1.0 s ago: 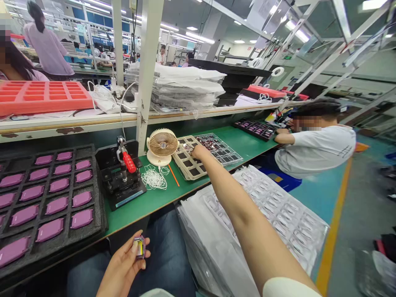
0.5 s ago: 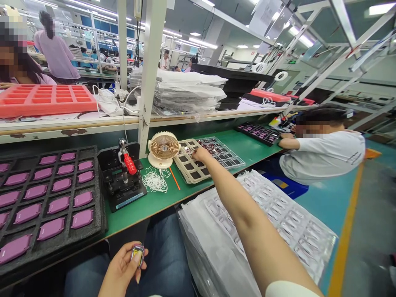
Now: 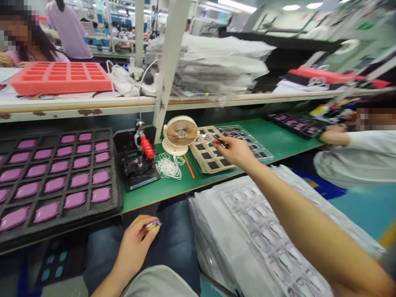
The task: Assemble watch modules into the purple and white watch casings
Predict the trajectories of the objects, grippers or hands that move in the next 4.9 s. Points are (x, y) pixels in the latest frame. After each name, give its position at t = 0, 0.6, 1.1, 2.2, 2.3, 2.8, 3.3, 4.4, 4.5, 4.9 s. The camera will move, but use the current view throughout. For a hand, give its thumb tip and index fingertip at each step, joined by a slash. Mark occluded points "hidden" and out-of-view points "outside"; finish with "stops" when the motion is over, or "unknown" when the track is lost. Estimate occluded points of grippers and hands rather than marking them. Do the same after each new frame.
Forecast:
purple watch casing with module: (152, 225) (151, 229) (151, 233) (169, 233) (169, 233) (168, 236) (155, 240) (154, 235) (154, 235) (153, 230)
purple watch back cover: hidden hidden hidden hidden hidden (187, 221) (162, 230) (156, 235) (155, 235) (154, 230)
black tweezers: (222, 143) (167, 241) (163, 243) hidden hidden (201, 233) (181, 235) (174, 264) (171, 266) (168, 241)
left hand: (158, 229)/(158, 224) (154, 230)/(157, 228) (154, 233)/(159, 228) (174, 229)/(169, 228) (175, 230)/(170, 225) (164, 231)/(168, 219) (151, 239)/(156, 223) (155, 247)/(149, 225) (155, 247)/(148, 226) (149, 228)/(146, 217)
right hand: (213, 146)/(212, 146) (170, 227)/(160, 228) (168, 227)/(159, 232) (230, 204)/(231, 202) (229, 204)/(231, 201) (192, 227)/(188, 221) (166, 234)/(159, 231) (163, 248)/(158, 241) (164, 250)/(157, 240) (156, 238)/(158, 225)

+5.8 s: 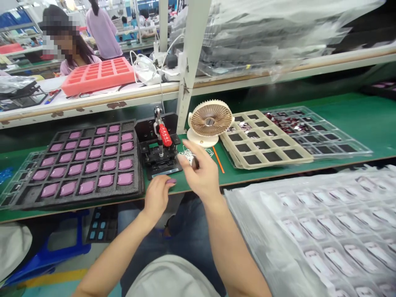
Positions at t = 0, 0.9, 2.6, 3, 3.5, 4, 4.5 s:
purple watch casing with module: (171, 181) (164, 185) hidden (160, 161) hidden hidden hidden
purple watch back cover: (171, 181) (164, 185) hidden (160, 161) hidden hidden hidden
black tweezers: (196, 163) hidden (72, 130) (137, 81) (172, 160) hidden hidden
red toggle press lever: (165, 134) (165, 134) (165, 134) (164, 134) (163, 134) (170, 139) (170, 141)
left hand: (170, 184)/(174, 180) (162, 188)/(165, 180) unknown
right hand: (180, 157)/(180, 146) (164, 167)/(160, 164) (77, 133)/(83, 132) (135, 84)/(147, 91) (164, 148)/(160, 140) (167, 142)/(156, 133) (166, 147)/(157, 133)

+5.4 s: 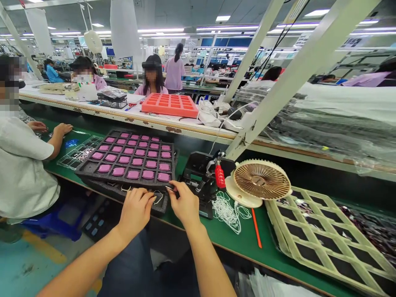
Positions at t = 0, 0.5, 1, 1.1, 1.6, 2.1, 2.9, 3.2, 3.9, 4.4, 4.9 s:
purple watch casing with module: hidden hidden (139, 189) (139, 190) (168, 213) (176, 231) (176, 235) (177, 237) (180, 239) (178, 236) (183, 250)
black tweezers: (173, 190) (165, 199) (172, 202) (175, 208) (174, 246) (217, 246) (203, 266) (204, 268) (205, 270) (265, 264) (307, 248)
left hand: (151, 198)/(154, 196) (138, 191)/(139, 188) (140, 190)/(141, 187) (141, 192)/(140, 187) (172, 216)/(174, 205) (181, 227)/(183, 223) (183, 233)/(184, 229) (184, 234)/(184, 231) (184, 235)/(189, 230) (180, 229)/(186, 227) (189, 246)/(193, 246)
right hand: (170, 189)/(169, 183) (163, 199)/(162, 195) (169, 201)/(167, 195) (169, 205)/(166, 200) (172, 231)/(171, 217) (217, 243)/(205, 234) (185, 248)/(183, 242) (185, 249)/(184, 243) (186, 250)/(188, 245) (245, 235)/(240, 231) (295, 230)/(275, 224)

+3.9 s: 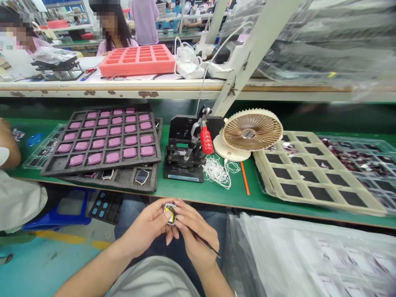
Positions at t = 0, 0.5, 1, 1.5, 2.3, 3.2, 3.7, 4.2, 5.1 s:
purple watch casing with module: (170, 214) (169, 209) (177, 220) (173, 225) (185, 209) (180, 212) (183, 220) (202, 240) (211, 253)
black tweezers: (198, 237) (256, 214) (297, 188) (285, 199) (258, 223) (201, 231) (205, 238) outside outside
left hand: (172, 210)/(179, 202) (170, 203)/(176, 198) (181, 216)/(186, 213) (173, 217)/(179, 211) (180, 201)/(185, 200) (179, 215)/(177, 202) (181, 224)/(178, 210) (199, 233)/(200, 225) unknown
right hand: (178, 221)/(178, 219) (237, 192)/(231, 188) (287, 174)/(266, 171) (306, 144)/(314, 147) (238, 215)/(229, 213) (185, 226)/(183, 228) (185, 226)/(190, 230) (337, 295)/outside outside

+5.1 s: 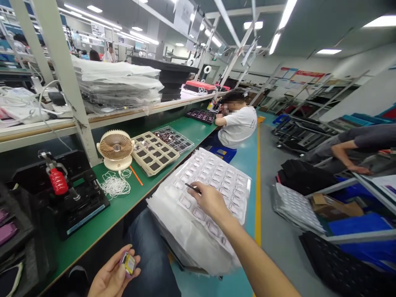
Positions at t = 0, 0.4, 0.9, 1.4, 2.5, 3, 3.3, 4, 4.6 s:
purple watch casing with module: (125, 260) (128, 261) (109, 276) (94, 278) (95, 273) (101, 260) (102, 270) (94, 218) (85, 242)
purple watch back cover: hidden (134, 240) (119, 255) (96, 275) (96, 272) (100, 259) (102, 270) (94, 218) (85, 242)
black tweezers: (193, 188) (147, 239) (136, 236) (122, 281) (116, 282) (118, 255) (119, 242) hidden hidden
red toggle press lever: (58, 181) (58, 181) (58, 181) (58, 181) (58, 181) (58, 181) (58, 181) (67, 180) (39, 127)
right hand: (189, 192)/(189, 190) (132, 239)/(139, 244) (121, 259)/(125, 257) (105, 284)/(97, 282) (102, 277)/(101, 278) (102, 263)/(112, 270) (101, 252)/(109, 271) (62, 189)/(44, 178) (88, 204)/(79, 202)

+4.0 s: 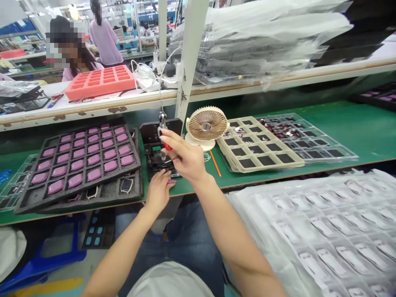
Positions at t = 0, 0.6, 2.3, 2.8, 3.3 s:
purple watch casing with module: (171, 181) (164, 195) hidden (161, 163) hidden
purple watch back cover: (171, 181) (164, 195) hidden (161, 163) hidden
black tweezers: hidden hidden (43, 141) (154, 76) hidden
red toggle press lever: (167, 144) (159, 95) (159, 95) (158, 97) (159, 134)
left hand: (171, 182)/(176, 181) (162, 196)/(166, 190) unknown
right hand: (167, 148)/(160, 135) (170, 169)/(164, 164) (44, 146)/(49, 142) (148, 84)/(157, 90) (161, 147)/(156, 138)

